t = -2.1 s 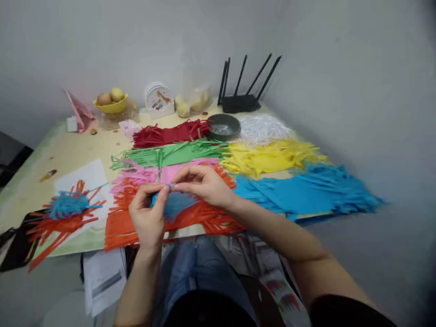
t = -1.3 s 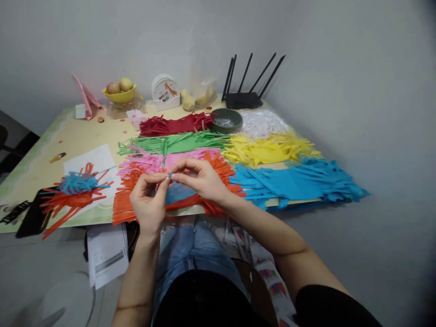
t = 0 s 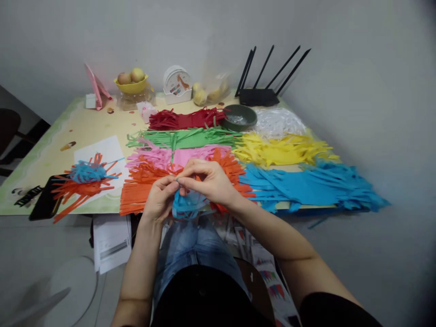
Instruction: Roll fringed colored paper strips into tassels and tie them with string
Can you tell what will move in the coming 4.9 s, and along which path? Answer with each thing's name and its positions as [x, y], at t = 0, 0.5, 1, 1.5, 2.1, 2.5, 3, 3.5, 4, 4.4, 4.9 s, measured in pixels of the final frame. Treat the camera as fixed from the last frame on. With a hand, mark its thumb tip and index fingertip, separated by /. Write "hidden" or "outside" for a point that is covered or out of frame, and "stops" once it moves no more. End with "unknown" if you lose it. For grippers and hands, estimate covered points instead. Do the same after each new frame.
blue paper tassel: [187, 204] [178, 202] [79, 162] [85, 166] stops
red fringed paper sheet: [186, 119] [186, 119] [186, 119] [190, 114] [196, 106] [143, 86] [166, 102] [201, 149] [202, 157] [198, 163] [204, 161]
left hand: [182, 184]/[180, 190] [174, 190]/[174, 190] [108, 165]/[107, 167] [184, 120]/[185, 118] [183, 102]/[183, 102] [119, 74]/[126, 77] [154, 101]/[153, 99] [179, 146]/[173, 146] [160, 163]/[177, 161] [179, 162]/[185, 153] [190, 163]/[168, 175]
right hand: [176, 180]/[177, 186] [180, 179]/[178, 180] [205, 132]/[203, 135] [197, 119]/[197, 122] [187, 124]/[188, 118] [193, 104]/[195, 104] [166, 116]/[165, 86] [217, 147]/[215, 146] [236, 155]/[234, 156] [231, 152]/[232, 158] [241, 159]/[224, 160]

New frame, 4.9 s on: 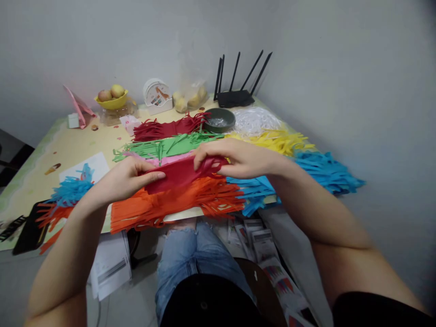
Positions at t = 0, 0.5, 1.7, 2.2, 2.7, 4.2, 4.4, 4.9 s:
red fringed paper sheet: [176, 174] [176, 176] [174, 171] [175, 172] [173, 173] [184, 184] [183, 180] [179, 165]
left hand: [167, 176]/[148, 190] [167, 178]/[154, 184] [157, 178]/[151, 176] [153, 176]/[154, 171] [150, 181]/[154, 185] [174, 187]/[181, 185] [174, 182]/[178, 183] [167, 170]/[172, 166]
right hand: [214, 166]/[198, 169] [184, 172]/[194, 174] [193, 168]/[192, 166] [195, 167]/[188, 167] [196, 169]/[189, 173] [200, 187]/[188, 194] [199, 190]/[186, 188] [176, 172]/[173, 173]

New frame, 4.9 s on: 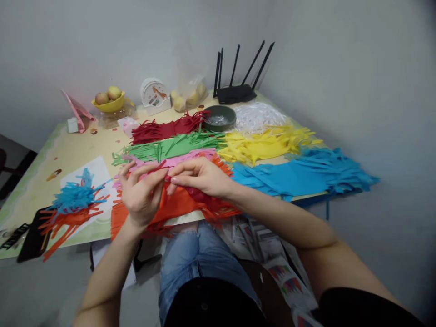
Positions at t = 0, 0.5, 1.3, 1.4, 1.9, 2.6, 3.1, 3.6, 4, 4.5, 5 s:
red fringed paper sheet: [168, 180] [158, 151] [159, 172] [160, 172] [166, 177] [167, 189] [164, 191] [164, 193] [164, 196] [57, 174] [81, 178]
left hand: [162, 178]/[167, 174] [155, 148]/[156, 146] [149, 154]/[146, 154] [154, 152]/[153, 151] [166, 166]/[165, 164] [161, 182]/[164, 181] [159, 182]/[157, 181] [160, 184]/[158, 183] [161, 181]/[163, 183] [58, 162]/[51, 161] [113, 159]/[115, 162]
right hand: [169, 183]/[167, 182] [162, 149]/[158, 150] [210, 110]/[209, 109] [197, 115]/[196, 114] [169, 165]/[168, 164] [164, 181]/[163, 181] [157, 183]/[159, 180] [157, 186]/[158, 182] [160, 175]/[159, 177] [175, 147]/[177, 150] [179, 131]/[178, 132]

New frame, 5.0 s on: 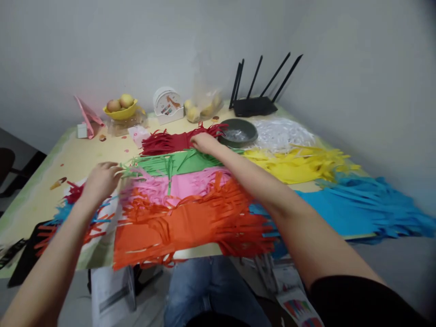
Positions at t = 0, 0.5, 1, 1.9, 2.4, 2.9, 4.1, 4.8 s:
red fringed paper sheet: [178, 141] [178, 141] [186, 136] [186, 136] [180, 132] [75, 95] [176, 226] [189, 217]
left hand: [123, 173]/[124, 175] [183, 148]/[190, 146] [186, 147]/[188, 145] [183, 142]/[185, 142] [166, 128]/[167, 125] [32, 91]/[28, 77] [143, 231]/[147, 210] [135, 246]/[139, 202]
right hand: [195, 143]/[193, 144] [198, 143]/[197, 143] [203, 141]/[198, 139] [196, 142]/[194, 139] [184, 143]/[186, 139] [185, 136]/[187, 134] [233, 221]/[210, 202] [262, 216]/[224, 211]

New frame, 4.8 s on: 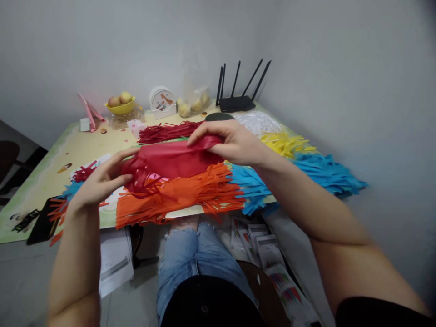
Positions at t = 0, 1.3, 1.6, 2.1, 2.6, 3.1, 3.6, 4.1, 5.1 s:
red fringed paper sheet: [172, 159] [178, 165] [177, 166] [186, 169] [179, 168] [182, 171] [182, 171] [182, 171] [177, 170]
left hand: [136, 177]/[139, 154] [147, 168]/[156, 158] [146, 178]/[155, 167] [165, 173]/[162, 168] [162, 168]/[154, 171] [152, 177]/[158, 178] [150, 179]/[156, 186] [165, 179]/[154, 185] [156, 175]/[155, 181]
right hand: [212, 149]/[191, 148] [210, 156]/[198, 149] [207, 154]/[199, 154] [218, 166]/[194, 158] [194, 164]/[205, 161] [208, 164]/[209, 166] [222, 168]/[212, 179] [203, 171]/[208, 175] [203, 168]/[193, 171]

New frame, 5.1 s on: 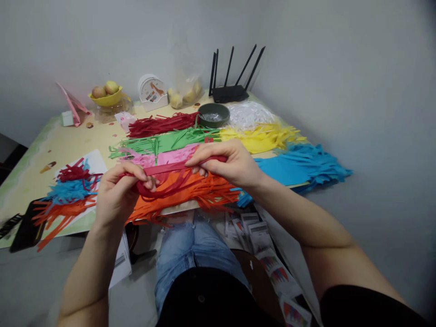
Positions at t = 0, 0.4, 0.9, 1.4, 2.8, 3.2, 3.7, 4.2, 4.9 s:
red fringed paper sheet: [168, 168] [171, 169] [171, 166] [178, 171] [176, 164] [174, 166] [171, 161] [175, 167] [166, 163]
left hand: [145, 175]/[144, 181] [157, 178]/[153, 173] [153, 173]/[153, 171] [167, 175]/[172, 172] [166, 166]/[167, 168] [169, 169]/[169, 176] [159, 167]/[166, 162] [166, 173]/[171, 171] [159, 163]/[166, 160]
right hand: [196, 165]/[186, 168] [192, 166]/[187, 165] [191, 164]/[184, 162] [193, 175]/[184, 180] [182, 158]/[182, 160] [180, 167]/[179, 170] [185, 161]/[174, 161] [190, 175]/[179, 180] [170, 169]/[166, 168]

